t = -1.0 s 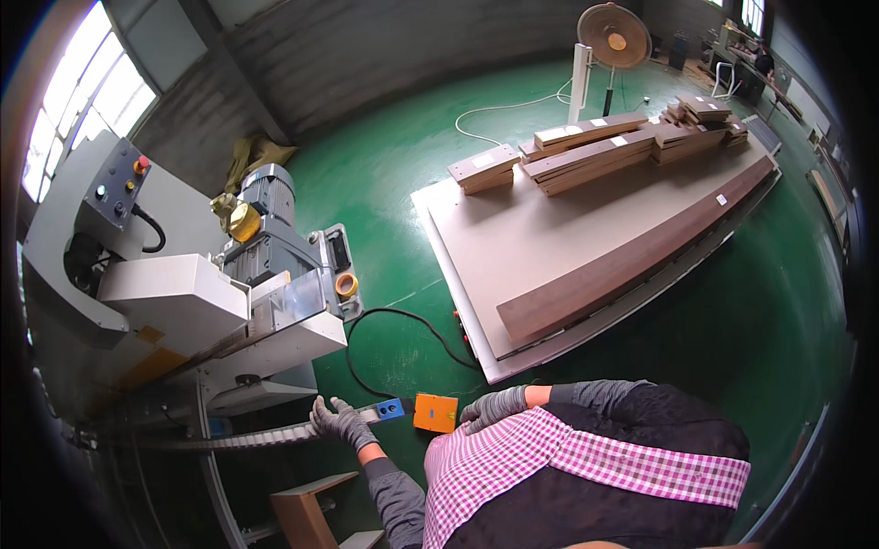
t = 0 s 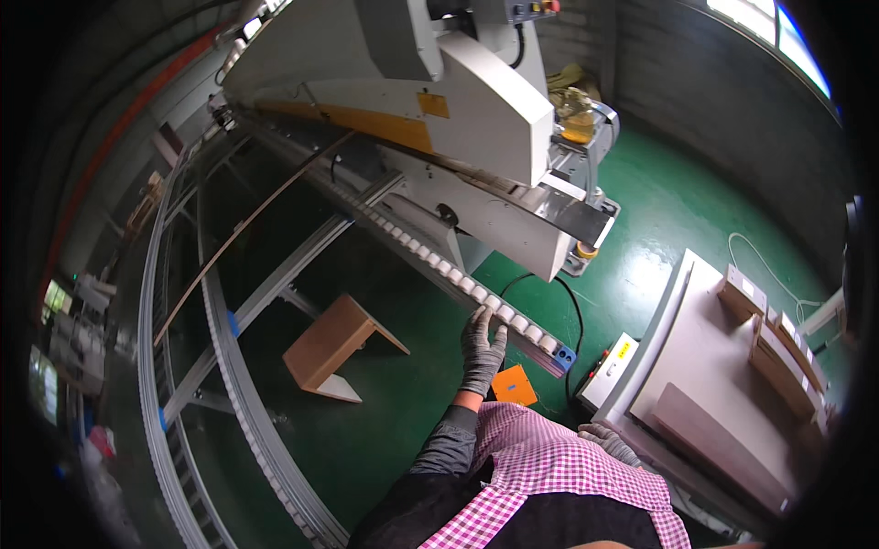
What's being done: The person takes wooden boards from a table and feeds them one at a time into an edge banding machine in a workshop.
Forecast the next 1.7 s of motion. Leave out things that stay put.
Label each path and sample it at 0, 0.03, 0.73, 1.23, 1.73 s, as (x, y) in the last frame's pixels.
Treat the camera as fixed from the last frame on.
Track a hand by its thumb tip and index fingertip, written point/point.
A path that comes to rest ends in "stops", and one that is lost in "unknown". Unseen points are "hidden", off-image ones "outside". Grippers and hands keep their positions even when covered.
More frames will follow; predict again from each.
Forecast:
long narrow dark brown wooden board: (242, 226) (242, 226) (242, 226) (242, 226) (270, 297)
left hand: (499, 330)/(486, 310) (491, 332)/(478, 313) (360, 335)/(332, 319) (314, 297)/(280, 276) (307, 306)/(277, 282)
right hand: (579, 435)/(578, 429) (579, 435)/(578, 428) (575, 414)/(575, 412) (598, 409)/(596, 406) (597, 419)/(598, 415)

